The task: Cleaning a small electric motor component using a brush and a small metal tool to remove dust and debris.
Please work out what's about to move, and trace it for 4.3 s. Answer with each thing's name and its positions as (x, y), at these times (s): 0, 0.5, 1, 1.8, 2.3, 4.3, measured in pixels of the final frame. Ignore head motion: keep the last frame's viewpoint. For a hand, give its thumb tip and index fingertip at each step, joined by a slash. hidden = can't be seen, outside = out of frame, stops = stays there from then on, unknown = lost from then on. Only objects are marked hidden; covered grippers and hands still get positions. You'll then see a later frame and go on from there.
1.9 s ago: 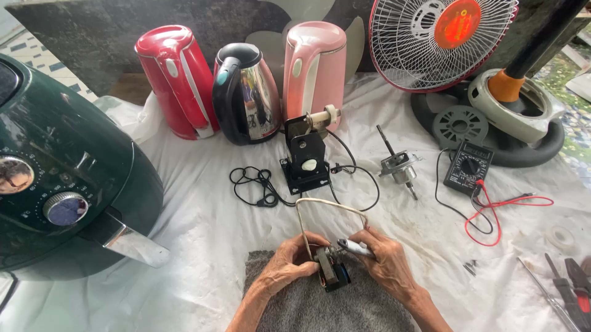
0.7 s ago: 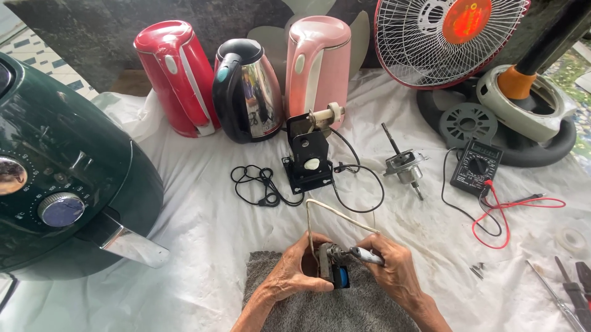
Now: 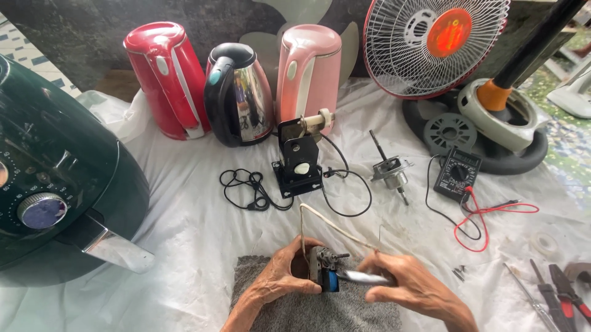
paintbrush with black and yellow handle: (368, 278) (435, 268) (374, 262) (395, 279) (389, 256) (408, 297)
right hand: (365, 297)/(362, 283) (438, 258)/(409, 262) (366, 265)/(357, 262) (380, 282)/(374, 276) (384, 263)/(373, 253) (403, 303)/(394, 291)

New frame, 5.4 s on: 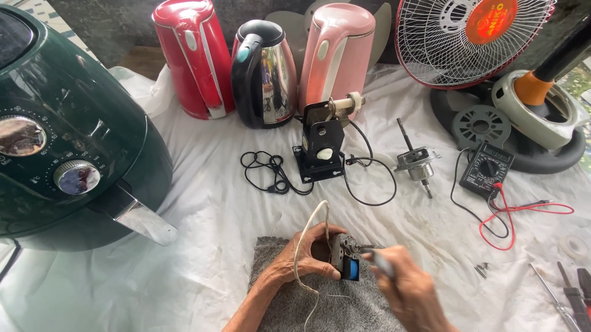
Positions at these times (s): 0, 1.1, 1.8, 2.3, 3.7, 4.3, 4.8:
small electric motor with blue coil and white wires: (346, 257) (348, 262) (353, 263) (352, 262) (350, 260) (353, 252) (359, 260)
paintbrush with black and yellow handle: (381, 264) (471, 267) (463, 236) (404, 270) (360, 263) (366, 255) (371, 255)
left hand: (338, 279)/(345, 235) (335, 268)/(347, 239) (338, 261)/(348, 231) (341, 261)/(349, 237) (340, 259)/(347, 236) (338, 278)/(346, 236) (339, 282)/(348, 236)
right hand: (376, 270)/(373, 263) (439, 257)/(395, 235) (448, 234)/(447, 216) (383, 264)/(377, 269) (340, 281)/(358, 231) (352, 270)/(368, 230) (358, 283)/(353, 237)

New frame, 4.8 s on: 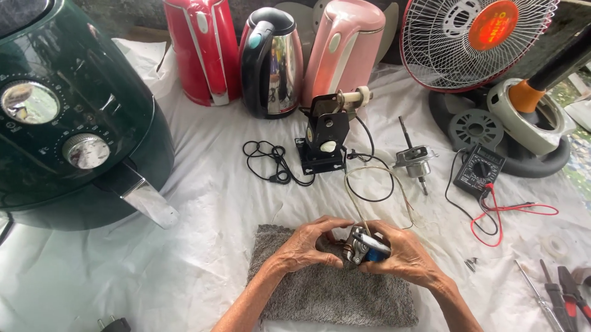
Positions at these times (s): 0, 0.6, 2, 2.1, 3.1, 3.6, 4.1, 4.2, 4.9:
paintbrush with black and yellow handle: (374, 243) (374, 239) (419, 249) (418, 249) (432, 286) (417, 247) (390, 221) (391, 225) (444, 262)
left hand: (344, 267)/(353, 224) (344, 263)/(352, 220) (355, 260)/(352, 220) stops
right hand: (361, 270)/(356, 226) (362, 264)/(352, 227) (411, 237)/(397, 251) (410, 239)/(396, 252) (418, 288)/(403, 275) (393, 249)/(387, 243) (373, 224)/(371, 228) (377, 224)/(374, 229) (424, 252)/(417, 249)

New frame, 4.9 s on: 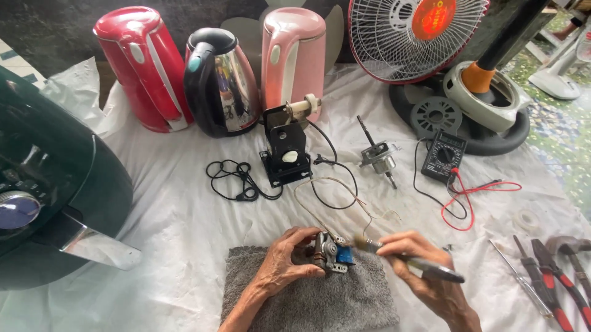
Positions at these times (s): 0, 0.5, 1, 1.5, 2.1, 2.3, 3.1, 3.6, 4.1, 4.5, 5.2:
paintbrush with black and yellow handle: (408, 260) (392, 243) (419, 252) (396, 261) (378, 260) (380, 259) (402, 260) (355, 233) (354, 197) (321, 212) (353, 212)
left hand: (324, 269)/(319, 227) (324, 275)/(320, 231) (325, 274)/(320, 230) (324, 276)/(320, 231) (324, 273)/(320, 230) (326, 275)/(321, 231) (326, 273)/(321, 231) (326, 276)/(320, 232) (325, 276)/(320, 231) (320, 277)/(318, 227) (307, 269)/(308, 216)
right hand: (388, 253)/(381, 251) (380, 243)/(373, 237) (404, 253)/(398, 248) (376, 263)/(372, 254) (352, 268)/(352, 264) (357, 264)/(356, 260) (384, 263)/(378, 254) (331, 240)/(333, 248) (347, 205)/(334, 205) (311, 224)/(319, 214) (344, 214)/(345, 214)

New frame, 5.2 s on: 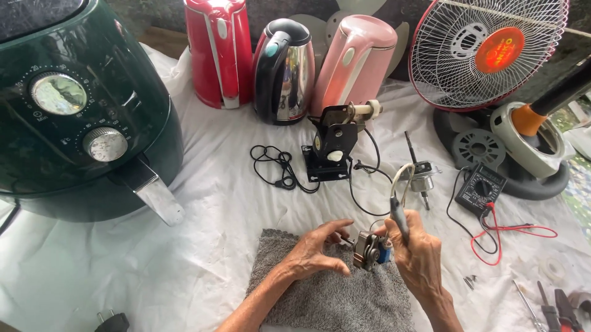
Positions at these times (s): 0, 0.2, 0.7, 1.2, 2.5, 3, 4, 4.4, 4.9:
small electric motor with blue coil and white wires: (370, 250) (366, 261) (361, 254) (357, 249) stops
paintbrush with black and yellow handle: (400, 222) (400, 225) (377, 203) (380, 212) (428, 300) (425, 301) (431, 272) (438, 272) (438, 263)
left hand: (347, 265)/(351, 216) (340, 240)/(355, 222) (347, 258)/(351, 228) (354, 258)/(352, 229) (354, 260)/(353, 231) stops
right hand: (392, 222)/(391, 223) (377, 225)/(378, 224) (359, 209)/(355, 214) (364, 207)/(357, 210) (403, 297)/(396, 283) (398, 290)/(391, 280) (413, 256)/(402, 255) (413, 253)/(404, 256) (422, 244)/(410, 249)

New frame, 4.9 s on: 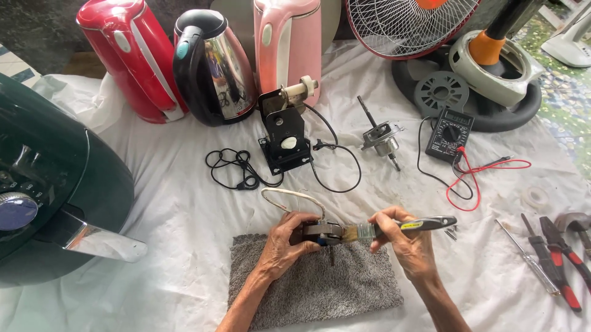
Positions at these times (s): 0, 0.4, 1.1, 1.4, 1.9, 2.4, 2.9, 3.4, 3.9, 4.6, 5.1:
small electric motor with blue coil and white wires: (323, 232) (325, 235) (323, 233) (322, 227) (322, 227) (306, 213) (285, 204) (283, 202) (278, 207) (270, 196) (249, 195)
paintbrush with black and yellow handle: (400, 228) (405, 229) (405, 236) (401, 247) (394, 254) (405, 250) (369, 250) (398, 239) (412, 245) (394, 252) (396, 256)
gray towel: (315, 279) (315, 279) (315, 279) (315, 279) (315, 279) (315, 279) (308, 266) (318, 264) (315, 267) stops
left hand: (321, 243)/(318, 217) (322, 251)/(319, 219) (321, 244)/(319, 215) (320, 238)/(317, 213) (319, 235)/(317, 211) (294, 219)/(301, 200) (274, 211)/(286, 194) (273, 210)/(279, 191) (273, 214)/(279, 187) (269, 206)/(262, 194) (251, 201)/(242, 196)
right hand: (381, 212)/(372, 220) (377, 222)/(370, 224) (381, 236)/(375, 232) (370, 251)/(364, 243) (371, 247)/(366, 243) (374, 251)/(373, 230) (346, 246)/(341, 234) (384, 232)/(373, 233) (401, 238)/(391, 237) (384, 246)/(374, 254) (387, 247)/(376, 254)

